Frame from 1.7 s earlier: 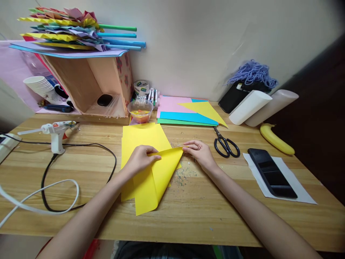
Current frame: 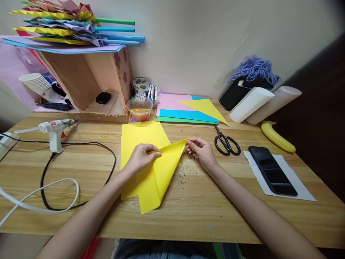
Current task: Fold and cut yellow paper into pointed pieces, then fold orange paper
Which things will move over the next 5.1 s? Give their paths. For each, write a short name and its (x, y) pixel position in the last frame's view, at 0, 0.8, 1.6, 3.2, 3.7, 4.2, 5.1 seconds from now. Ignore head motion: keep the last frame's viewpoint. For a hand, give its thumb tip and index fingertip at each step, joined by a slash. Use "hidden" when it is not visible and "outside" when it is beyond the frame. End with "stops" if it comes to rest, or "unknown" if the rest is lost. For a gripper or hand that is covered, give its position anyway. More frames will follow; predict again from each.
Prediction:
right hand: (187, 142)/(187, 143) (187, 141)/(184, 139) (185, 139)/(183, 140) (181, 133)/(180, 132) (181, 135)/(179, 133) (181, 135)/(180, 134) (181, 136)/(180, 136)

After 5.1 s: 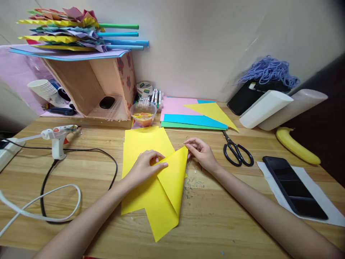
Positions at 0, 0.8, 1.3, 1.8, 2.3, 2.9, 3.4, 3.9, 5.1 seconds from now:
left hand: (167, 164)/(163, 161) (165, 159)/(163, 166) (165, 160)/(164, 166) (161, 155)/(157, 164) (154, 150)/(150, 158) (156, 150)/(151, 159) (164, 160)/(161, 168) (168, 163)/(160, 172) (163, 161)/(157, 169)
right hand: (186, 145)/(185, 144) (178, 159)/(174, 147) (178, 156)/(176, 146) (176, 165)/(170, 159) (177, 170)/(170, 160) (178, 168)/(172, 165) (180, 157)/(177, 157) (181, 154)/(180, 156) (188, 145)/(186, 152)

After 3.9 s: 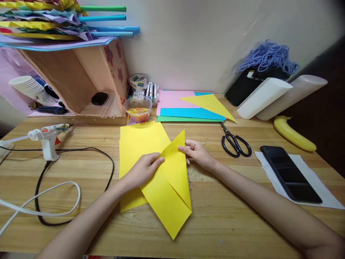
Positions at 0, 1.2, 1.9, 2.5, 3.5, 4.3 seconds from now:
left hand: (165, 158)/(158, 168) (161, 156)/(155, 165) (158, 153)/(154, 162) (157, 151)/(153, 161) (154, 148)/(151, 158) (152, 147)/(147, 157)
right hand: (179, 149)/(178, 150) (186, 139)/(184, 146) (176, 151)/(180, 159) (174, 158)/(174, 159) (175, 165)/(171, 164) (176, 168)/(171, 168)

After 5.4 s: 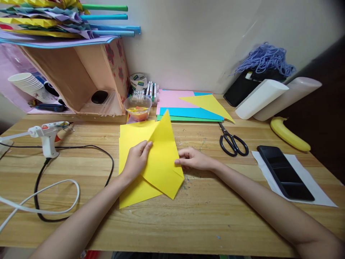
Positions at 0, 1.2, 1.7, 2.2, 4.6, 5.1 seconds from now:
left hand: (152, 145)/(147, 154) (165, 158)/(167, 166) (161, 154)/(161, 161) (148, 143)/(148, 150) (150, 147)/(150, 144) (130, 136)/(131, 136)
right hand: (175, 164)/(175, 167) (175, 155)/(177, 159) (176, 151)/(179, 159) (190, 133)/(190, 135) (178, 149)/(180, 152) (180, 145)/(181, 148)

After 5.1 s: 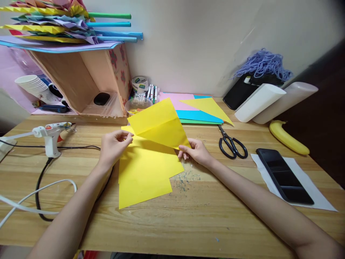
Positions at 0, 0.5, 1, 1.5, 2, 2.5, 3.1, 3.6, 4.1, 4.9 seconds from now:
left hand: (131, 137)/(132, 137) (140, 141)/(133, 131) (139, 144)/(128, 132) (146, 141)/(143, 129) (150, 149)/(142, 134) (148, 154)/(146, 138) (143, 147)/(142, 140) (140, 146)/(140, 146) (140, 143)/(143, 141) (149, 150)/(154, 147)
right hand: (179, 146)/(181, 150) (191, 132)/(188, 134) (199, 134)/(212, 128) (178, 145)/(177, 134) (180, 143)/(174, 140) (179, 146)/(182, 133) (179, 149)/(173, 139) (174, 162)/(163, 161) (173, 165)/(162, 164) (172, 166)/(161, 165)

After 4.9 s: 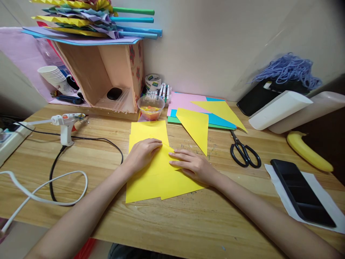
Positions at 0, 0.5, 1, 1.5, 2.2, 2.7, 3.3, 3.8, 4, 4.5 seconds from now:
left hand: (158, 148)/(163, 146) (158, 149)/(163, 146) (157, 150)/(159, 140) (159, 151)/(159, 139) (151, 143)/(157, 138) (157, 146)/(157, 138) (164, 154)/(158, 139) (169, 164)/(168, 143) stops
right hand: (181, 166)/(170, 165) (181, 166)/(170, 164) (182, 166)/(170, 164) (182, 165)/(170, 163) (182, 165)/(171, 163) (183, 166)/(171, 163) (180, 170)/(170, 161) (180, 171)/(171, 160) (179, 173)/(174, 161) (185, 176)/(189, 168)

